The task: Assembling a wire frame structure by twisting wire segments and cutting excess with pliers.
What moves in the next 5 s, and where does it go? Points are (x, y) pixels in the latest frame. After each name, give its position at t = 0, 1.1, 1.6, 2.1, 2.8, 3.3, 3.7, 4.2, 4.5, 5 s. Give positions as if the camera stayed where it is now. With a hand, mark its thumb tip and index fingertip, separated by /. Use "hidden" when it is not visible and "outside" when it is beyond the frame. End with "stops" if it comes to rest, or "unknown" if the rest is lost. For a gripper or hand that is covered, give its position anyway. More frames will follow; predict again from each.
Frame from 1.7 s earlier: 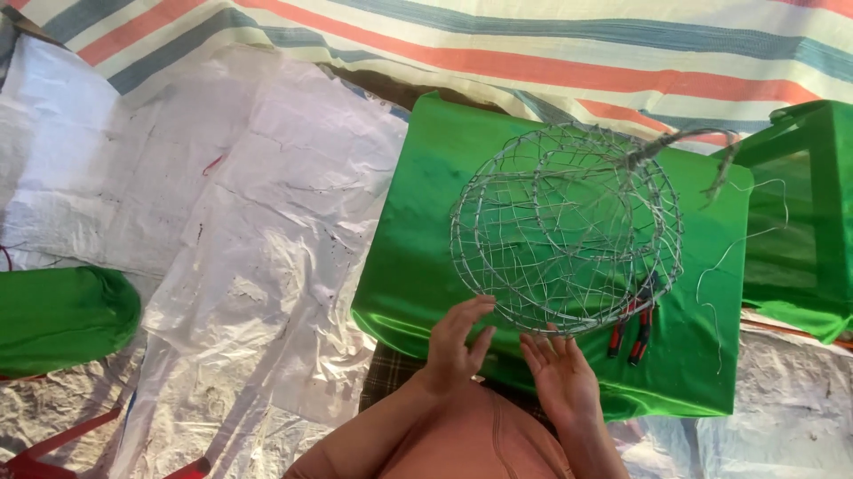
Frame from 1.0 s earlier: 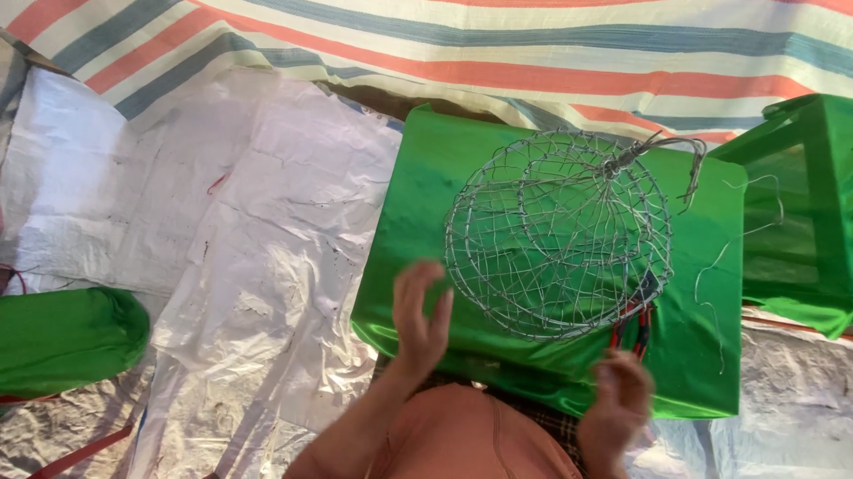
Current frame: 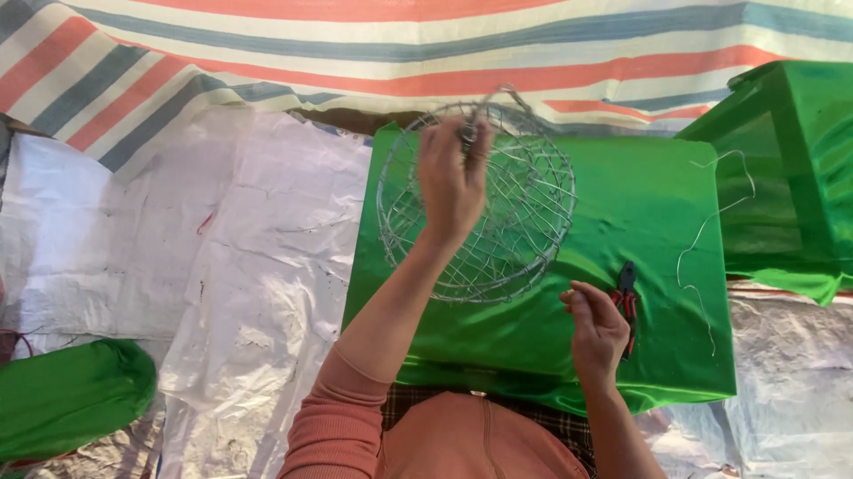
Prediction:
wire basket frame with hook: (477, 202) (462, 198) (463, 199) (460, 197) (468, 200) (468, 201) (470, 201) (467, 199) stops
red and black pliers: (625, 301) (625, 301) (612, 297) (632, 321) (544, 331) (528, 321) (527, 319) (525, 318) (526, 329) (515, 327)
left hand: (486, 128)/(482, 128) (516, 268)/(505, 244) (519, 268)/(508, 240) (513, 267)/(505, 237) (532, 344)/(534, 317) (519, 330)/(523, 311) (524, 325)/(520, 308) (529, 332)/(513, 316) (514, 325)/(506, 304) (499, 284)/(498, 260)
right hand: (575, 295)/(573, 286) (512, 277)/(500, 296) (590, 321)/(607, 329) (629, 361)/(640, 357) (521, 366)/(537, 357) (515, 345)/(524, 335) (507, 334)/(517, 335) (506, 337)/(514, 319) (507, 370)/(510, 348) (518, 391)/(518, 362)

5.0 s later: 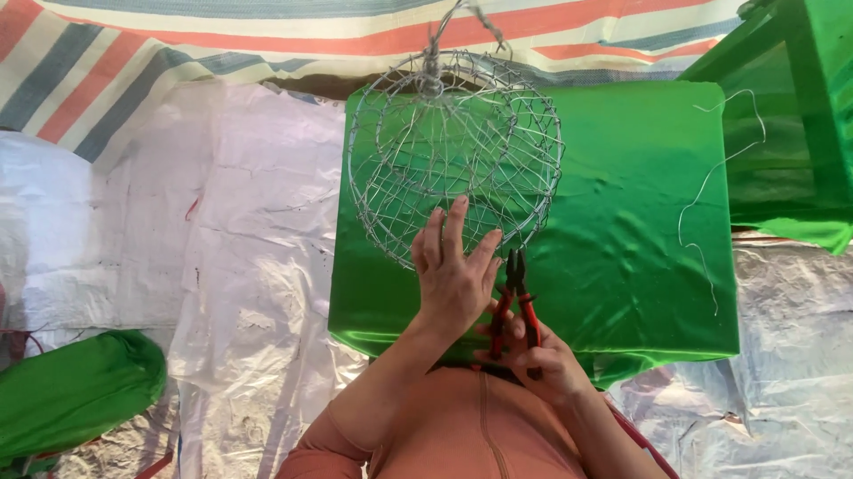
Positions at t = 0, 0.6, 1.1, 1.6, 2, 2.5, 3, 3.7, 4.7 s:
red and black pliers: (514, 301) (515, 284) (513, 288) (510, 289) (515, 321) (520, 306) (517, 302) stops
left hand: (497, 255)/(495, 230) (508, 257)/(489, 241) (518, 264)/(485, 246) (518, 259)/(489, 244) (507, 247)/(483, 247) (507, 243)/(480, 248) (507, 243)/(481, 250) (506, 242)/(483, 252) (526, 236)/(484, 237)
right hand: (521, 365)/(520, 336) (512, 353)/(523, 325) (495, 349)/(511, 331) (487, 331)/(498, 330) (509, 378)/(511, 347) (505, 366)/(508, 333) (506, 363)/(510, 331) (489, 356)/(495, 340) (493, 354)/(495, 319)

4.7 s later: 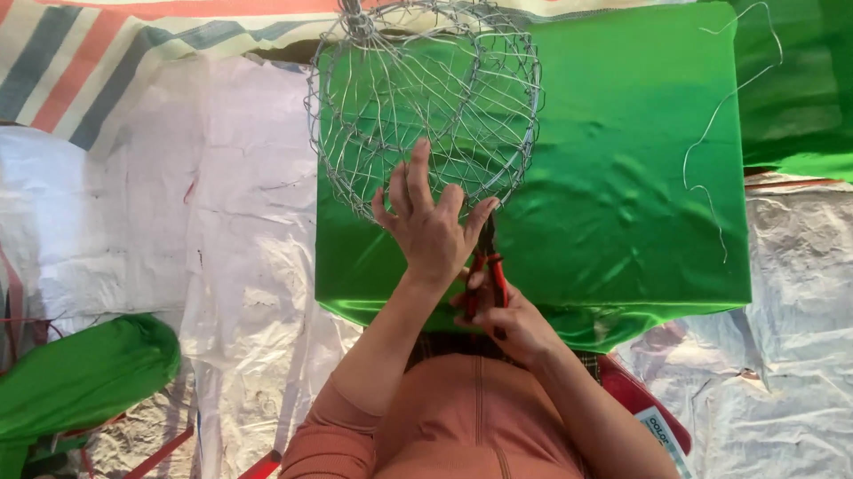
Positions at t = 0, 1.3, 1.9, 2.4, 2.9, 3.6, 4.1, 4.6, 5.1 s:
wire basket frame with hook: (424, 112) (425, 113) (425, 117) (424, 121) (423, 125) (435, 116) (441, 102) (441, 98) (441, 106)
red and black pliers: (486, 265) (484, 267) (484, 273) (480, 273) (558, 277) (576, 239) stops
left hand: (498, 198)/(457, 202) (497, 191)/(456, 201) (501, 187)/(457, 201) (503, 191)/(457, 198) (483, 266)/(458, 236) (470, 224)/(475, 194) (477, 194)/(474, 170) (487, 203)/(471, 187) (483, 201)/(466, 200)
right hand: (477, 323)/(478, 288) (469, 326)/(473, 288) (485, 333)/(484, 299) (486, 332)/(484, 299) (532, 318)/(534, 298) (570, 270)/(589, 254) (475, 221)/(491, 196) (485, 211)/(489, 218) (482, 215)/(507, 204)

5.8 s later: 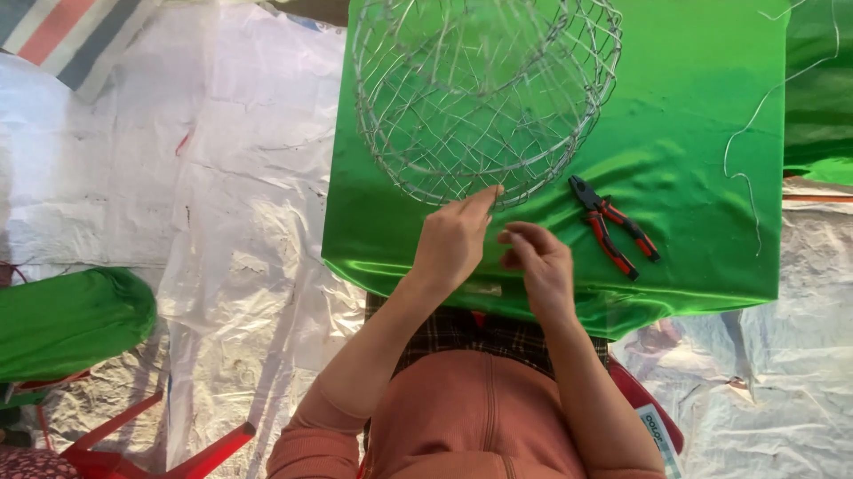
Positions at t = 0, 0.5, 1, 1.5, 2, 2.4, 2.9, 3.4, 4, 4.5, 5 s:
wire basket frame with hook: (486, 73) (496, 80) (497, 78) (498, 77) (492, 77) (493, 76) (501, 76) (496, 78) (501, 82) stops
red and black pliers: (608, 221) (608, 221) (608, 221) (608, 221) (608, 221) (608, 221) (608, 205) (625, 210) (509, 277) (493, 247) (497, 245)
left hand: (486, 213)/(500, 187) (500, 232)/(505, 204) (520, 202)/(517, 195) (523, 207)/(519, 203) (514, 207)/(514, 177) (484, 216)/(470, 177) (488, 199)/(485, 183) (490, 195)/(491, 183) (492, 211)/(494, 185) (479, 210)/(492, 188) (484, 214)/(494, 191)
right hand: (514, 238)/(510, 224) (535, 229)/(543, 199) (517, 239)/(529, 188) (513, 249)/(527, 189) (519, 249)/(538, 187) (554, 208)/(552, 197) (614, 204)/(618, 205) (627, 224)/(638, 226) (509, 332)/(516, 302) (504, 296)/(505, 269) (502, 298)/(509, 276)

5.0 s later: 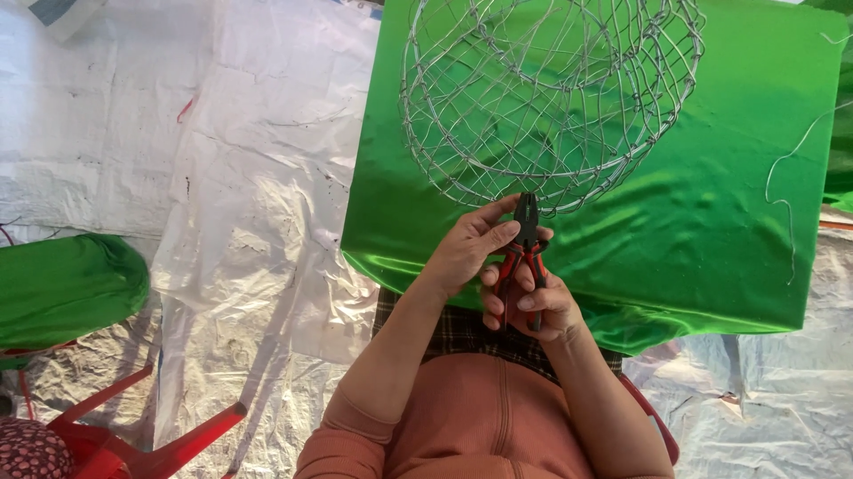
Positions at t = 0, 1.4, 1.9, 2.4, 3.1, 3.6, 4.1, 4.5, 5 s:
wire basket frame with hook: (552, 87) (547, 80) (547, 80) (547, 80) (560, 50) (552, 39) (544, 54) (544, 38) (546, 34)
red and black pliers: (524, 255) (519, 278) (579, 269) (659, 228) (667, 226) stops
left hand: (515, 223)/(525, 198) (468, 217)/(477, 207) (495, 233)/(489, 202) (526, 247)/(504, 191) (531, 236)/(516, 183) (545, 233)/(525, 179) (501, 206)/(495, 187) (543, 163)/(515, 135) (533, 166)/(522, 151)
right hand: (525, 310)/(534, 288) (515, 329)/(520, 307) (561, 305)/(566, 279) (638, 253)/(668, 248) (538, 216)/(544, 200) (533, 206)/(549, 215) (540, 207)/(554, 217) (539, 210)/(556, 217) (547, 210)/(562, 214)

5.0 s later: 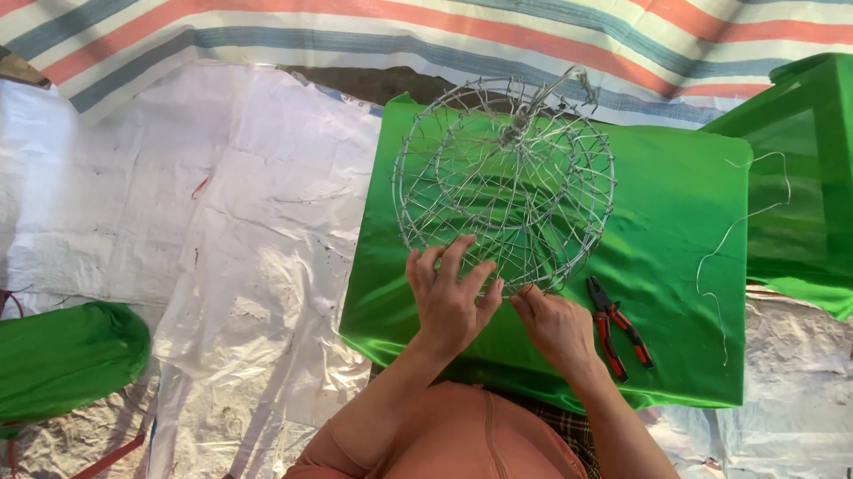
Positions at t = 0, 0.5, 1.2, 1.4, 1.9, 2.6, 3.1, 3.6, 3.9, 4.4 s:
left hand: (499, 278)/(490, 264) (499, 277)/(484, 287) (505, 277)/(492, 282) (501, 272)/(498, 269) (439, 291)/(446, 282) (475, 306)/(469, 277) (501, 329)/(501, 297) (427, 283)/(422, 265) (434, 289)/(433, 274) (451, 294)/(444, 263)
right hand: (518, 299)/(531, 302) (527, 314)/(538, 281) (517, 312)/(517, 275) (541, 306)/(538, 286) (571, 301)/(569, 287) (513, 328)/(512, 309) (524, 325)/(526, 298) (517, 310)/(518, 289) stops

